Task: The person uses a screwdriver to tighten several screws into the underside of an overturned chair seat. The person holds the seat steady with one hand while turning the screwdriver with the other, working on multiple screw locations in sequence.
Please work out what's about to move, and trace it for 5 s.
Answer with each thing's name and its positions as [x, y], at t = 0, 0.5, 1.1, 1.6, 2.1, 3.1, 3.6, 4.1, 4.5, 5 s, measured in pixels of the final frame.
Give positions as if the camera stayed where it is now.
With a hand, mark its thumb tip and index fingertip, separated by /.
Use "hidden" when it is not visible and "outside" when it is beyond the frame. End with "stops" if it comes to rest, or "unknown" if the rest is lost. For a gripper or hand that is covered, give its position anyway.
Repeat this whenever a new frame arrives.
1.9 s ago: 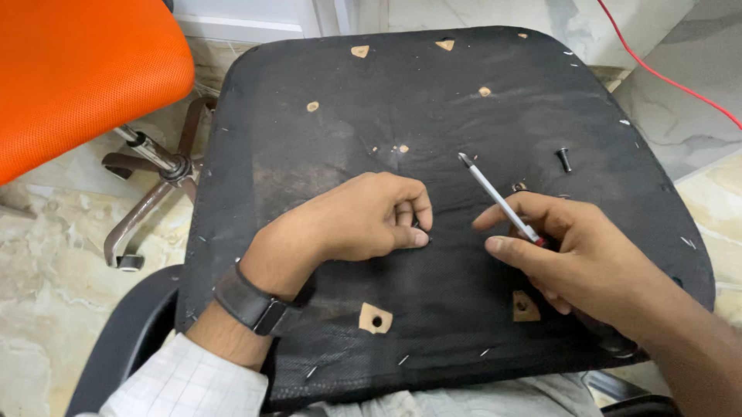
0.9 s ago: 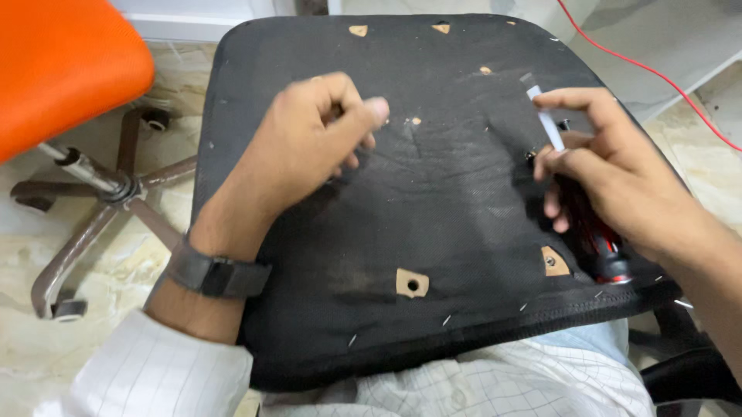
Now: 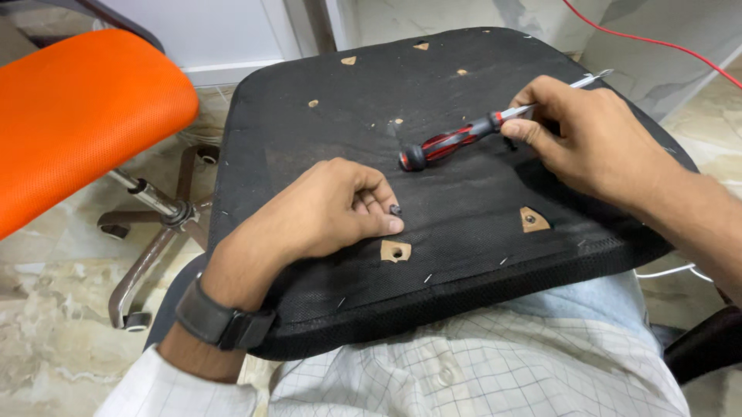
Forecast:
red and black screwdriver: [493, 122] [495, 127] [462, 91] [466, 105] [442, 104] [438, 114] [435, 113] [443, 114] [429, 113] [427, 114]
left hand: [397, 227]/[383, 217] [403, 231]/[386, 221] [410, 229]/[394, 224] [402, 229]/[391, 226] [397, 222]/[386, 219] [399, 233]/[407, 223] [404, 229]/[397, 223] [406, 231]/[391, 215] [405, 232]/[382, 219] [405, 232]/[388, 220]
right hand: [507, 129]/[516, 115] [532, 133]/[544, 112] [445, 116]/[426, 155] [445, 134]/[424, 160] [416, 143]/[402, 170] [412, 174]/[403, 170] [418, 159]/[401, 159] [420, 163]/[405, 162] [404, 159]/[406, 162] [406, 172]/[408, 173]

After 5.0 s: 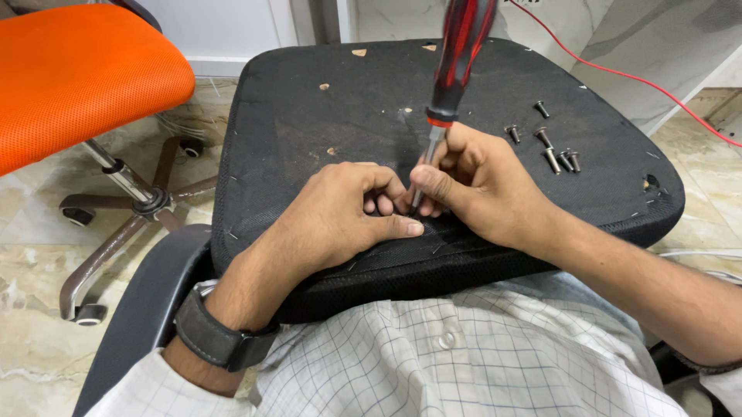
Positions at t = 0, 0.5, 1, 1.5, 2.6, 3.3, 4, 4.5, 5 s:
red and black screwdriver: [442, 116] [451, 118] [454, 115] [470, 132] [453, 126] [455, 123] [452, 124] [445, 128] [430, 128]
left hand: [416, 233]/[399, 220] [418, 234]/[400, 223] [420, 232]/[402, 223] [418, 230]/[393, 226] [416, 228]/[404, 219] [403, 228]/[394, 227] [414, 230]/[409, 220] [417, 231]/[406, 220] [414, 230]/[384, 225]
right hand: [419, 173]/[420, 174] [421, 175]/[422, 175] [422, 169]/[422, 175] [431, 165]/[417, 176] [427, 166]/[424, 173] [430, 163]/[419, 174] [419, 182]/[418, 183] [419, 186]/[418, 185] [421, 182]/[404, 185]

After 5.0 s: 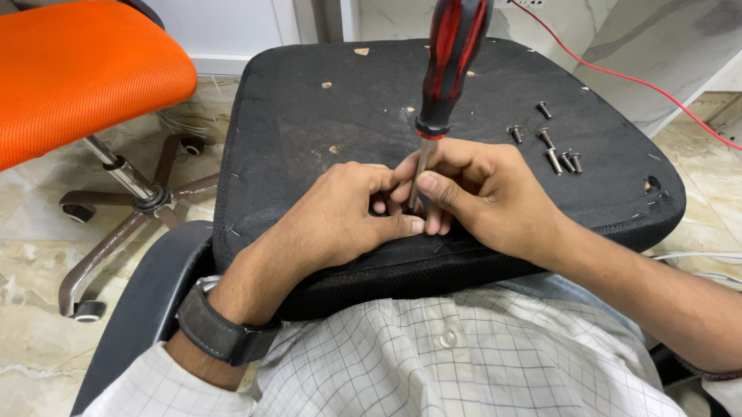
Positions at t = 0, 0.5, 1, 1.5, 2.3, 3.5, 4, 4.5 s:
red and black screwdriver: [432, 125] [448, 127] [454, 130] [451, 127] [449, 127] [440, 127] stops
left hand: [415, 228]/[385, 223] [417, 228]/[393, 224] [422, 228]/[408, 217] [419, 225]/[402, 221] [423, 227]/[394, 226] [421, 223]/[401, 218] [413, 222]/[412, 214] [414, 222]/[408, 210]

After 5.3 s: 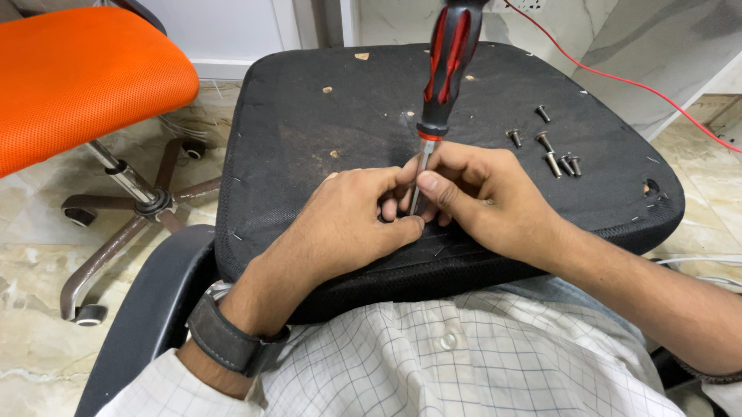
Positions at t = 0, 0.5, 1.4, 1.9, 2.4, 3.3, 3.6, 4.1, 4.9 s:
red and black screwdriver: [432, 126] [434, 130] [447, 132] [452, 130] [459, 135] [447, 133] [453, 134] [425, 129] [457, 129]
left hand: [416, 226]/[411, 212] [417, 228]/[411, 218] [424, 223]/[405, 221] [426, 225]/[397, 224] [428, 230]/[406, 218] [432, 230]/[395, 222] [429, 230]/[404, 220] [436, 229]/[421, 213] [436, 226]/[409, 202]
right hand: [423, 182]/[402, 180] [423, 183]/[406, 184] [418, 188]/[405, 192] [418, 188]/[414, 191] [417, 189]/[413, 195] [422, 184]/[404, 200] [415, 196]/[423, 203] [420, 190]/[400, 172] [433, 168]/[405, 173]

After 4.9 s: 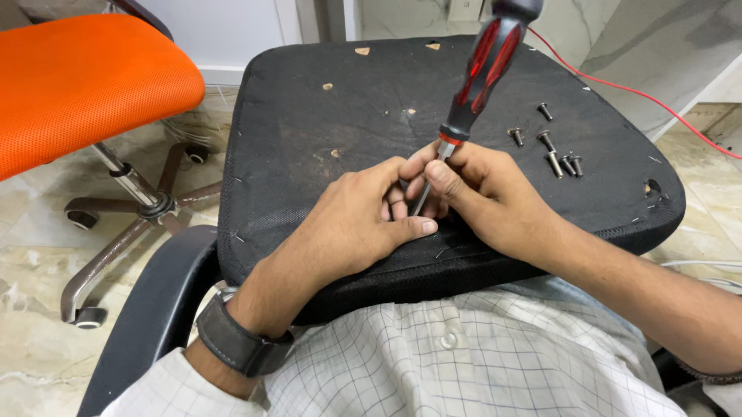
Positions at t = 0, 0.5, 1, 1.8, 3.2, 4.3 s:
red and black screwdriver: [456, 129] [448, 129] [464, 146] [446, 129] [451, 130] [447, 126]
left hand: [435, 225]/[409, 201] [433, 230]/[404, 218] [419, 223]/[392, 221] [387, 212]/[403, 207] [410, 230]/[400, 218] [408, 229]/[397, 216]
right hand: [432, 167]/[404, 172] [427, 177]/[394, 157] [422, 192]/[406, 191] [427, 172]/[418, 177] [426, 173]/[422, 176] [417, 185]/[413, 187]

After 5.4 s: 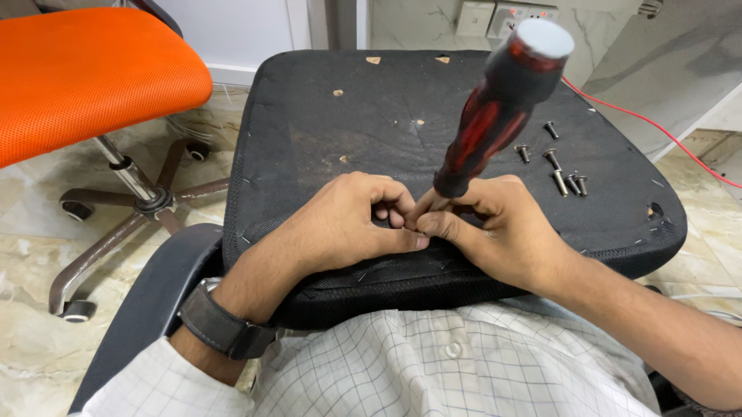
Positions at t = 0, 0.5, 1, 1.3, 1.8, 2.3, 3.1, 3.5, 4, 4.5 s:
red and black screwdriver: [458, 171] [455, 135] [462, 140] [476, 150] [469, 137] [474, 145] [467, 146] [471, 144] [469, 143] [465, 148]
right hand: [422, 224]/[416, 220] [440, 191]/[420, 192] [439, 190]/[414, 194] [433, 200]/[427, 207] [435, 190]/[420, 200] [443, 190]/[417, 198] [430, 204]/[420, 209] [438, 193]/[414, 206] [437, 195]/[413, 205] [430, 205]/[427, 207]

